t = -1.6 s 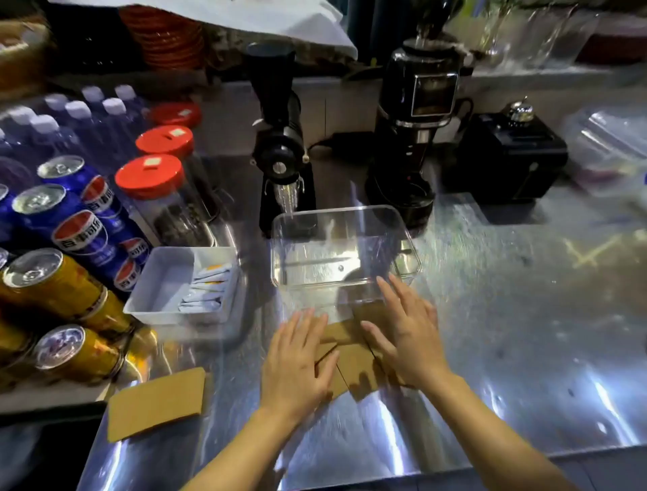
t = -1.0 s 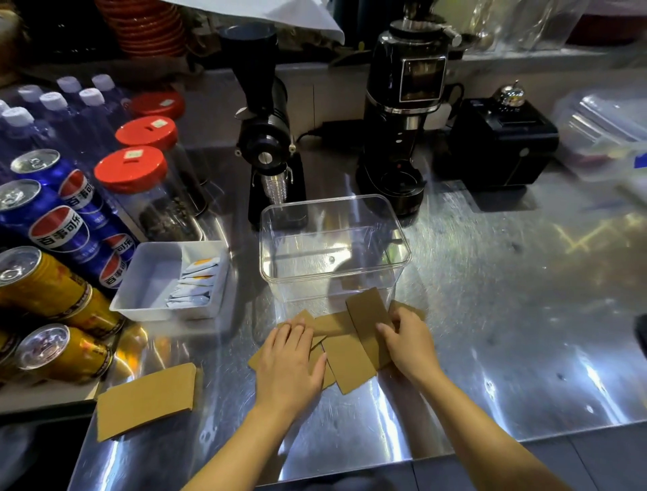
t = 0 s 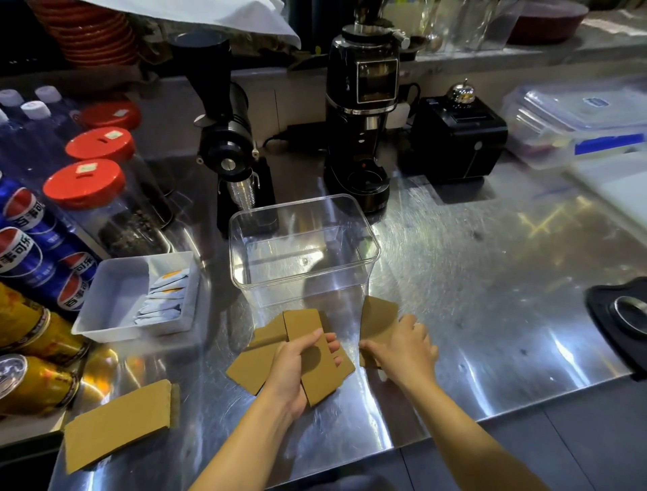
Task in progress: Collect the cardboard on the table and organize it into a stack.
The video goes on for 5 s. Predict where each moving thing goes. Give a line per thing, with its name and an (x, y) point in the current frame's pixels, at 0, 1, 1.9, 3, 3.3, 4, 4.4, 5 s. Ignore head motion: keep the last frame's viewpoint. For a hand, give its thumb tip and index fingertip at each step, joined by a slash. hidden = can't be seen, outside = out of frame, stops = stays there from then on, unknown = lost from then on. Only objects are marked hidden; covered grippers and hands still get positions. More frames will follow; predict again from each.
brown cardboard sleeve stack: (312, 354) (303, 357) (267, 360) (218, 393) (210, 411) (262, 388) (282, 387) (212, 408)
brown cardboard sleeve: (343, 364) (343, 364) (341, 342) hidden hidden hidden hidden hidden
brown cardboard sleeve: (257, 365) (257, 365) (257, 365) (257, 365) (257, 365) hidden hidden (276, 375)
left hand: (324, 333)/(334, 340) (313, 339)/(329, 338) (277, 334)/(293, 336) (222, 358)/(219, 330) (206, 367)/(211, 352) (253, 326)/(288, 333) (272, 332)/(308, 333) (188, 360)/(207, 345)
right hand: (360, 339)/(400, 326) (317, 338)/(318, 337) (348, 336)/(360, 340) (279, 350)/(277, 316) (277, 363)/(280, 315) (285, 326)/(288, 304) (278, 334)/(281, 321) (276, 382)/(297, 330)

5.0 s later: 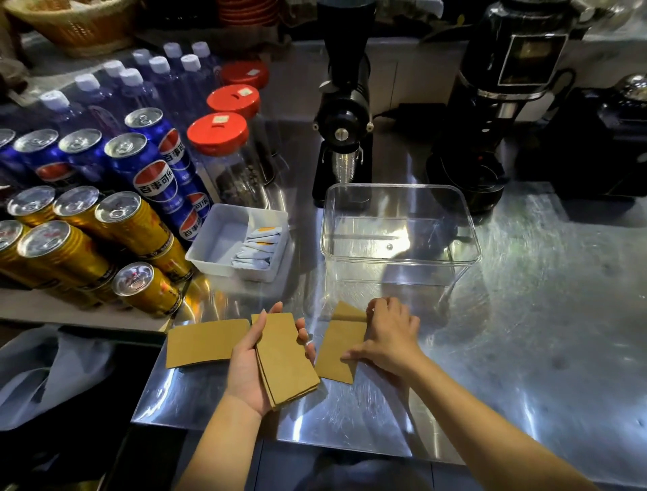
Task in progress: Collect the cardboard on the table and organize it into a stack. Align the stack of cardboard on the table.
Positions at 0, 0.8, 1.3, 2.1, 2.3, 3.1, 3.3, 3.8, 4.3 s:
brown cardboard sleeve stack: (284, 357) (307, 350) (345, 358) (377, 328) (379, 329) (369, 331) (369, 330) (378, 329) (315, 313)
brown cardboard sleeve: (341, 347) (350, 326) hidden hidden hidden hidden hidden hidden hidden
left hand: (272, 309)/(289, 301) (309, 302)/(328, 306) (371, 328)/(387, 329) (365, 333)/(360, 320) (360, 310)/(361, 321) (365, 342)/(350, 319) (348, 335)/(350, 322) (346, 332)/(350, 316) (283, 314)/(274, 291)
right hand: (338, 354)/(368, 312) (370, 304)/(381, 292) (364, 330)/(368, 309) (390, 325)/(398, 322) (408, 312)/(402, 323) (404, 315)/(399, 330) (403, 315)/(400, 330) (408, 342)/(409, 329) (347, 318)/(349, 304)

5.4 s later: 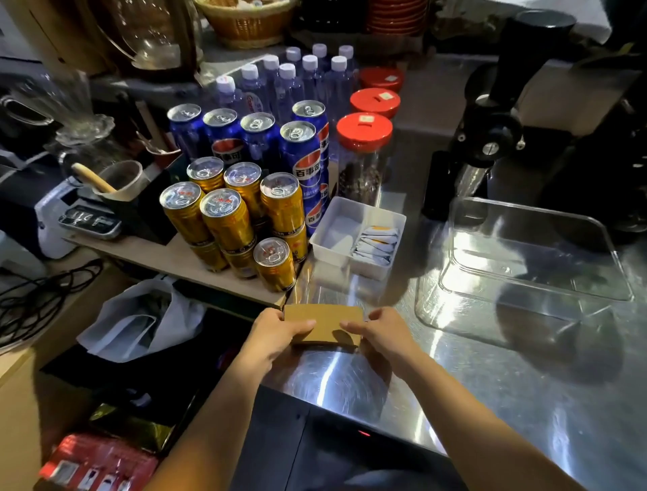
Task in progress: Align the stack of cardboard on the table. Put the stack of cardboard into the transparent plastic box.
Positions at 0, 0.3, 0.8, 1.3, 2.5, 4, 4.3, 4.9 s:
brown cardboard sleeve stack: (323, 323) (339, 327) (474, 320) (516, 346) (508, 344) (527, 323) (561, 236) (518, 245)
flat pile of brown cardboard sleeves: (325, 340) (339, 337) (472, 330) hidden hidden hidden hidden hidden
left hand: (316, 320)/(304, 320) (331, 334)/(323, 316) (454, 340)/(454, 308) (520, 343)/(483, 309) (496, 316)/(494, 322) (473, 323)/(496, 301) (518, 232)/(525, 221) (491, 239)/(495, 236)
right hand: (337, 321)/(361, 326) (353, 341)/(360, 331) (489, 346)/(499, 323) (520, 364)/(540, 340) (549, 333)/(535, 344) (560, 350)/(574, 329) (603, 251)/(606, 240) (546, 249)/(551, 250)

